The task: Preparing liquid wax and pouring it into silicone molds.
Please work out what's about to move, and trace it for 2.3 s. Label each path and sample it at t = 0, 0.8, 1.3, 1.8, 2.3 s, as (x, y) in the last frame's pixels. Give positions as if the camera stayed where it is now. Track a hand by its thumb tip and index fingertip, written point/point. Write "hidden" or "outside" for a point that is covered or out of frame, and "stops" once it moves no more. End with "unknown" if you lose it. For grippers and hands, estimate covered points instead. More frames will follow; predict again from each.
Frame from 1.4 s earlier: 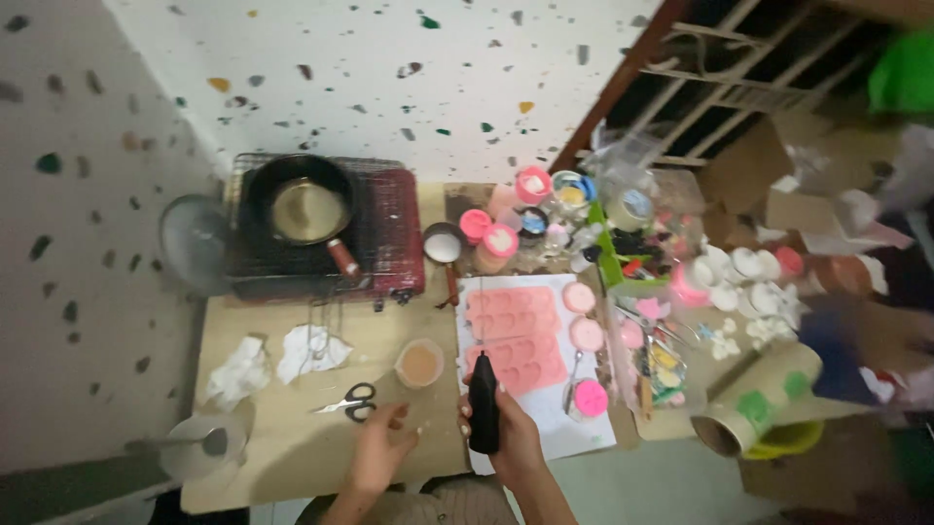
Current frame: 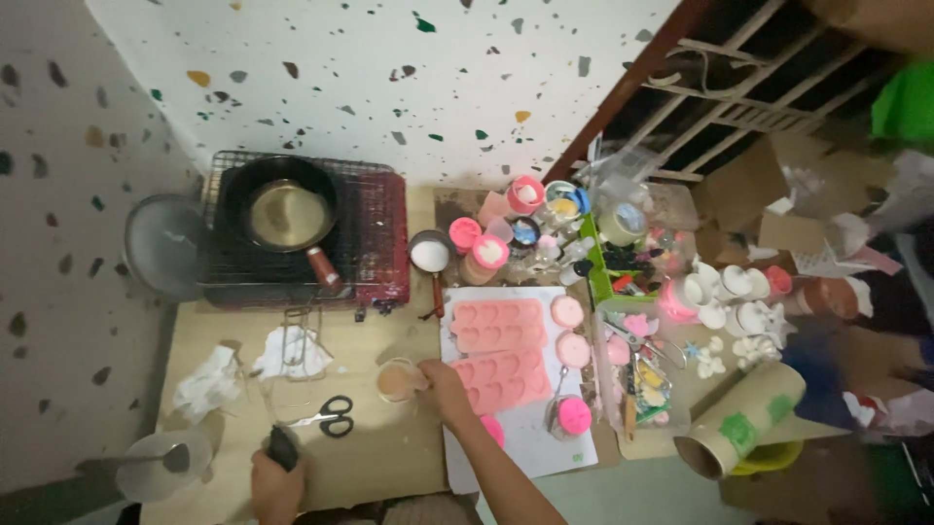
translucent measuring cup with handle: (397, 381) (390, 375) (432, 362) (503, 378) (560, 388)
small clear plastic cup: hidden (406, 390) (406, 390) (406, 390) (403, 353)
left hand: (305, 461)/(265, 455) (359, 432)/(342, 421) (427, 401)/(426, 346) (419, 414)/(412, 338) (410, 377)/(374, 335)
right hand: (419, 390)/(417, 369) (413, 382)/(413, 366) (473, 378)/(474, 362) (535, 387)/(539, 378) (588, 403)/(591, 396)

